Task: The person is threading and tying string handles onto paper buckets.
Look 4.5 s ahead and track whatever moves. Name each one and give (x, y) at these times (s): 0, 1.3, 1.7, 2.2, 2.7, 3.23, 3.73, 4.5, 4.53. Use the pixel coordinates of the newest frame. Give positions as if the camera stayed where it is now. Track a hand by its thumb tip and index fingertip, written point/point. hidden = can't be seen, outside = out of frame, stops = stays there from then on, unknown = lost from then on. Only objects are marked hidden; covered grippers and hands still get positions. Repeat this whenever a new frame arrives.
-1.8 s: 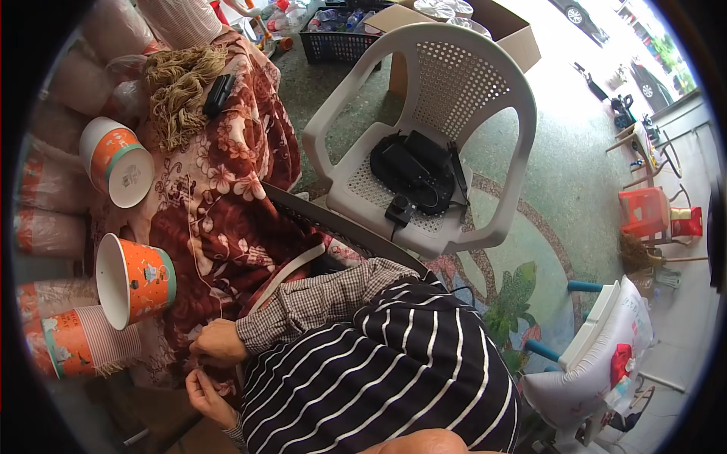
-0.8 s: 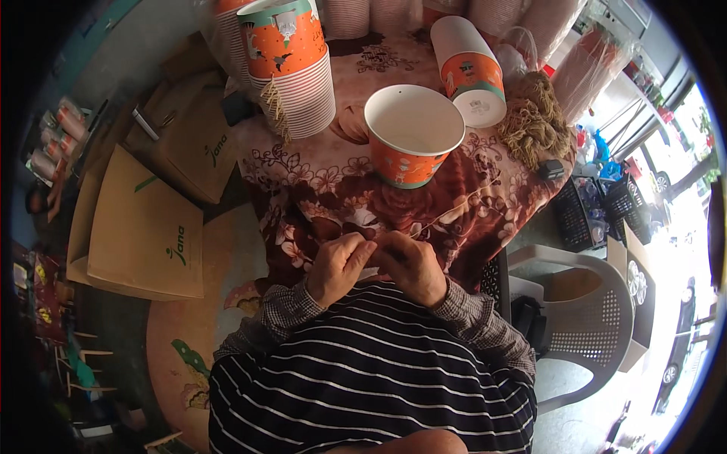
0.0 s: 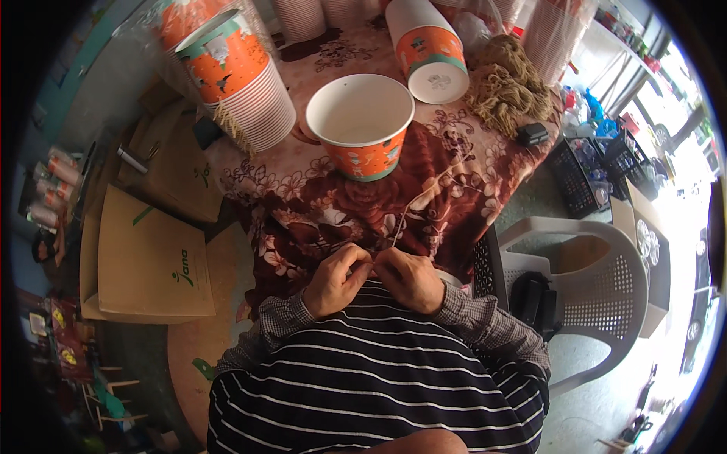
orange paper bucket: (361, 126) (361, 126) (361, 126) (361, 126) (361, 126) (361, 126) (344, 197) (370, 234) (370, 234)
piece of tan twine: (396, 233) (406, 235) (422, 230) (421, 236) (418, 224) (405, 232) (390, 253) (413, 234) (412, 234)
red floral blanket: (381, 191) (354, 194) (350, 199) (368, 193) (369, 193) (378, 163) stops
left hand: (371, 266)/(370, 258) (253, 301)/(252, 290) (242, 367)/(254, 359) (356, 294)/(373, 264) (392, 320)/(408, 292) (363, 162)/(366, 130) (313, 205)/(304, 176) (376, 241)/(386, 221) (376, 242)/(387, 222)
right hand: (380, 270)/(382, 263) (411, 263)/(413, 260) (428, 274)/(427, 271) (423, 270)/(422, 269) (414, 250)/(413, 248) (376, 247)/(375, 250) (368, 297)/(368, 295) (416, 261)/(416, 248) (417, 262)/(416, 248)

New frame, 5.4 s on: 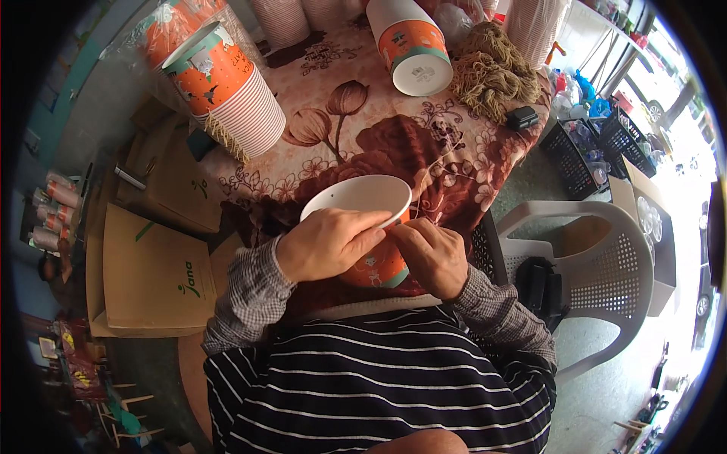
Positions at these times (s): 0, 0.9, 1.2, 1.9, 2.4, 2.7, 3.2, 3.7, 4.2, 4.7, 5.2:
orange paper bucket: (366, 229) (363, 240) (359, 245) (358, 245) (363, 243) stops
piece of tan twine: (413, 212) (383, 210) (390, 214) (388, 210) (396, 205) (396, 193) (389, 207) (397, 200) (388, 213) stops
left hand: (386, 231)/(391, 217) (387, 226)/(381, 221) (383, 219)/(380, 220) (371, 213)/(379, 199) (398, 223)/(399, 205) (390, 212)/(395, 209) (381, 209)/(390, 211) (382, 215)/(387, 211) (377, 200)/(388, 199) (377, 199)/(385, 199) (380, 201)/(382, 198)
right hand: (404, 247)/(398, 229) (389, 205)/(379, 194) (391, 205)/(385, 194) (383, 204)/(379, 194) (386, 192)/(396, 197) (394, 181)/(394, 177) (396, 203)/(391, 189) (420, 184)/(422, 184) (382, 203)/(387, 192) (391, 196)/(393, 193) (391, 211)/(394, 202)

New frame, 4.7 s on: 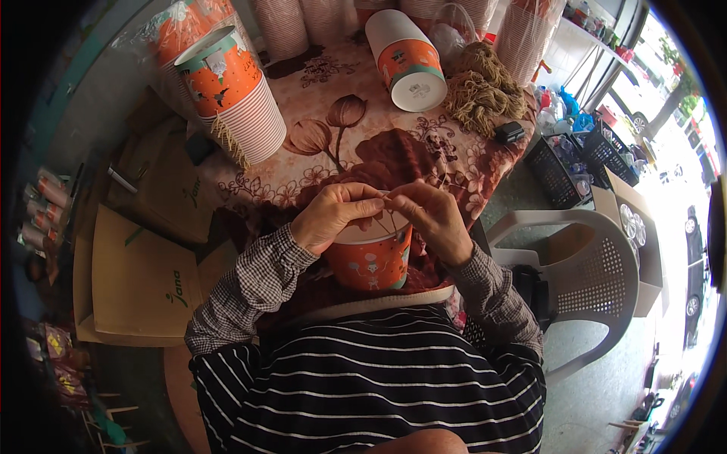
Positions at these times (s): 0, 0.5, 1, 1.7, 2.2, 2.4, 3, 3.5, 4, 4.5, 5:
orange paper bucket: (368, 245) (369, 245) (369, 246) (370, 244) (368, 243) (369, 243) (371, 242) (366, 239) (365, 239) (356, 247) (353, 245)
piece of tan twine: (391, 213) (388, 215) (391, 216) (389, 219) (390, 221) (390, 222) (392, 220) (377, 217) (373, 218) (357, 222) (363, 217)
left hand: (382, 203)/(388, 204) (385, 204)/(386, 202) (387, 211)/(389, 207) (378, 200)/(386, 202) (381, 210)/(386, 208) (384, 212)/(388, 212) (380, 215)/(385, 212) (365, 209)/(371, 210) (362, 204)/(366, 200) (351, 211)/(356, 209) (361, 213)/(368, 198)
right hand: (395, 200)/(396, 198) (396, 214)/(398, 206) (399, 209)/(399, 199) (392, 211)/(393, 201) (400, 204)/(398, 201) (404, 202)/(401, 203) (407, 201)/(404, 199) (397, 203)/(395, 207) (398, 204)/(398, 206) (388, 211)/(387, 215) (390, 210)/(389, 212)

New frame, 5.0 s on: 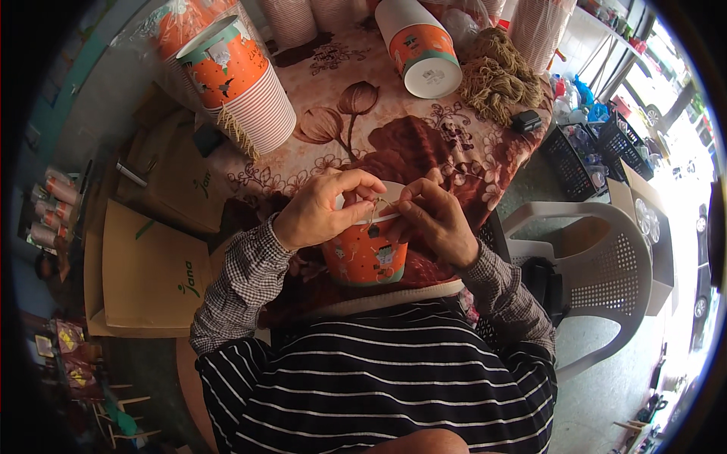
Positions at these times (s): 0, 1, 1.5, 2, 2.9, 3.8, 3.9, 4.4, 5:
piece of tan twine: (376, 209) (397, 206) (393, 206) (383, 202) (384, 201) (386, 205) (388, 206) (399, 208) (399, 226)
left hand: (374, 205)/(382, 189) (389, 203)/(391, 202) (389, 200)/(391, 201) (375, 201)/(377, 197) (375, 199)/(375, 199) (378, 200)/(377, 204) (378, 201)/(376, 205) (388, 206)/(386, 200) (388, 236)/(391, 226)
right hand: (404, 202)/(403, 204) (412, 193)/(409, 186) (401, 204)/(399, 191) (400, 201)/(401, 198) (405, 198)/(402, 196) (407, 194)/(406, 194) (410, 192)/(406, 194) (422, 190)/(421, 193) (415, 236)/(413, 212)

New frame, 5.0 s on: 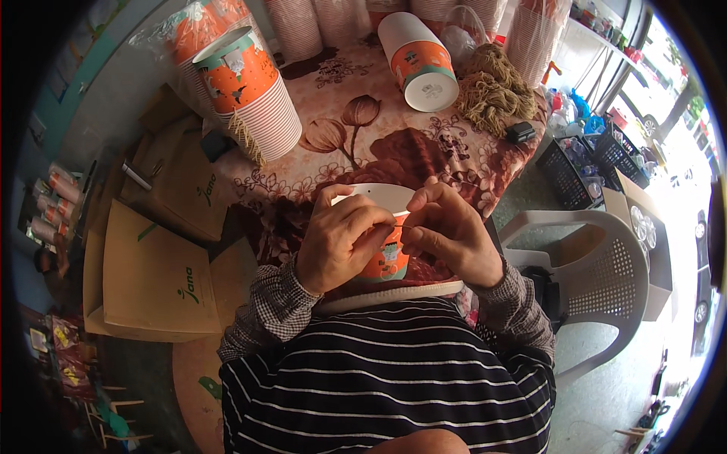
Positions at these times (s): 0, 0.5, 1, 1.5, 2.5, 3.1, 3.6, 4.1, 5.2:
orange paper bucket: (375, 232) (377, 232) (375, 232) (379, 230) (395, 210) (383, 225) stops
piece of tan twine: (400, 222) (398, 218) (420, 219) (430, 231) (369, 186) (386, 225) (402, 221) (394, 237) (395, 236)
left hand: (389, 233)/(392, 222) (368, 220)/(367, 212) (370, 216)/(365, 212) (374, 220)/(370, 216) (351, 216)/(349, 199) (389, 240)/(394, 222) (381, 233)/(385, 232) (391, 247)/(389, 243) (386, 240)/(381, 235)
right hand: (414, 230)/(413, 209) (433, 219)/(435, 204) (482, 219)/(489, 210) (500, 238)/(501, 219) (437, 222)/(435, 212) (426, 226)/(403, 218) (465, 189)/(451, 187) (405, 254)/(400, 231) (411, 241)/(412, 231)

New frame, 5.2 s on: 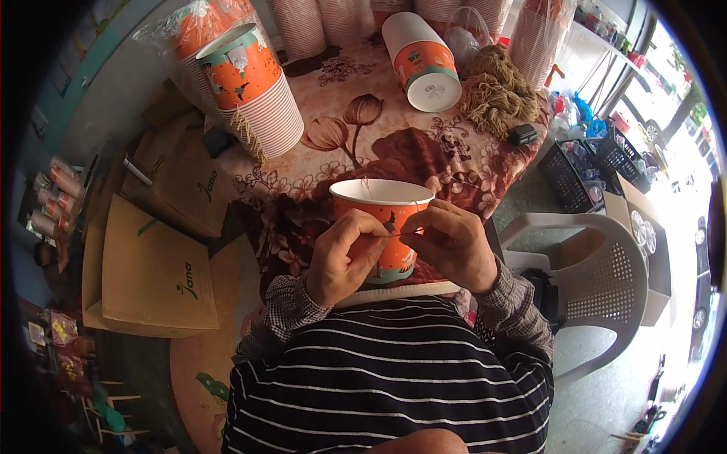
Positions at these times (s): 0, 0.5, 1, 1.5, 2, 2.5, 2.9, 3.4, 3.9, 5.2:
orange paper bucket: (383, 225) (383, 225) (387, 228) (386, 229) (380, 235) (386, 235) (385, 238) (385, 238) (387, 240) (392, 238)
piece of tan twine: (395, 235) (398, 231) (406, 219) (401, 220) (397, 214) (406, 209) (397, 206) (392, 209) (401, 211) (410, 218)
left hand: (386, 239)/(381, 234) (387, 236)/(388, 219) (388, 226)/(390, 192) (388, 228)/(392, 195) (391, 213)/(412, 182) (396, 210)/(398, 194) (396, 197)/(398, 188) (389, 203)/(386, 193) (401, 219)/(398, 204) (401, 221)/(402, 214)
right hand: (410, 241)/(412, 230) (414, 234)/(415, 225) (417, 224)/(421, 216) (414, 224)/(417, 217) (406, 225)/(410, 219) (427, 222)/(422, 205) (405, 212)/(407, 201) (401, 214)/(401, 208) (409, 214)/(412, 203) (423, 217)/(422, 211)

